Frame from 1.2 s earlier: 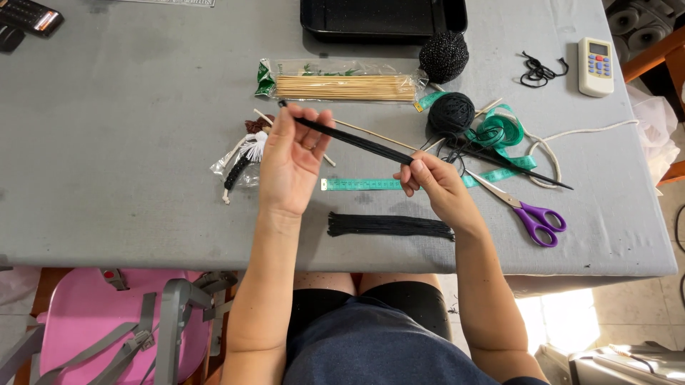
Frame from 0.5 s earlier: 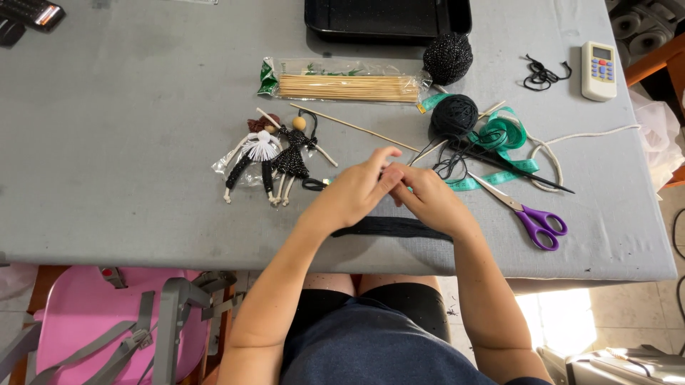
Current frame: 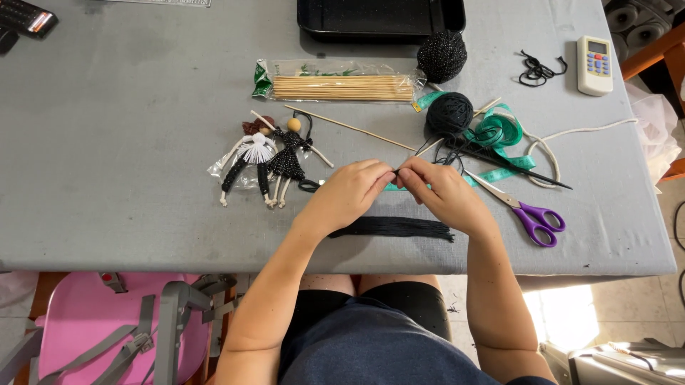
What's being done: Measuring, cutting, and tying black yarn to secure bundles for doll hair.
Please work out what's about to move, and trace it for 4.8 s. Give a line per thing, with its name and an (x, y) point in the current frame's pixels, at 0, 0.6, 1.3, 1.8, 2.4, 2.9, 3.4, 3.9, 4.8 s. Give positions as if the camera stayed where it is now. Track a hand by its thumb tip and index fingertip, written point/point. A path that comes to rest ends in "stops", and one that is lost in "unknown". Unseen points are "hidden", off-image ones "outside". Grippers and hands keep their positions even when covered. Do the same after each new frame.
looped black yarn bundle: (312, 186) (368, 178) (367, 178) (370, 180) (377, 175) (372, 165) (394, 153) (357, 149) (355, 190)
left hand: (392, 173)/(389, 186) (388, 171)/(394, 181) (386, 167)/(393, 169) (394, 171)/(406, 166) (402, 166)/(407, 172) (392, 149)/(406, 155) (394, 140)/(413, 150) (298, 118)/(309, 122) (309, 153)/(318, 129)
right hand: (402, 170)/(404, 188) (401, 182)/(399, 170) (399, 167)/(402, 163) (403, 164)/(405, 158) (418, 166)/(401, 138) (392, 176)/(388, 157) (398, 164)/(383, 177) (406, 173)/(399, 196) (393, 182)/(396, 202)

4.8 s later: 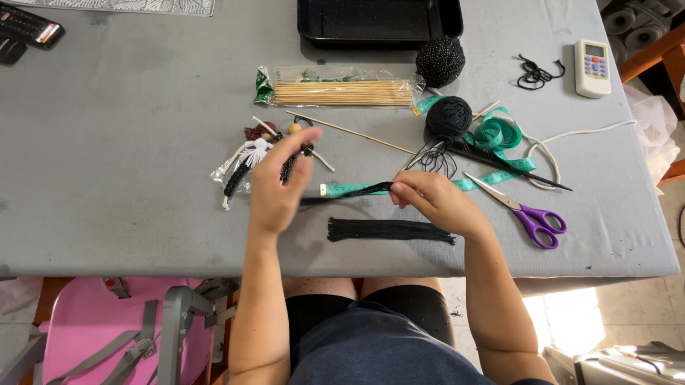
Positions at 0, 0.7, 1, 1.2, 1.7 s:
looped black yarn bundle: (355, 192) (309, 200) (305, 198) (396, 181) (372, 184)
left hand: (309, 157)/(318, 133) (399, 184)/(396, 186) (393, 185)/(392, 188) (391, 178)/(398, 188) (388, 170)/(395, 188)
right hand: (393, 185)/(397, 205) (393, 191)/(402, 198) (398, 187)/(403, 190) (401, 185)/(403, 186) (405, 177)/(408, 175)

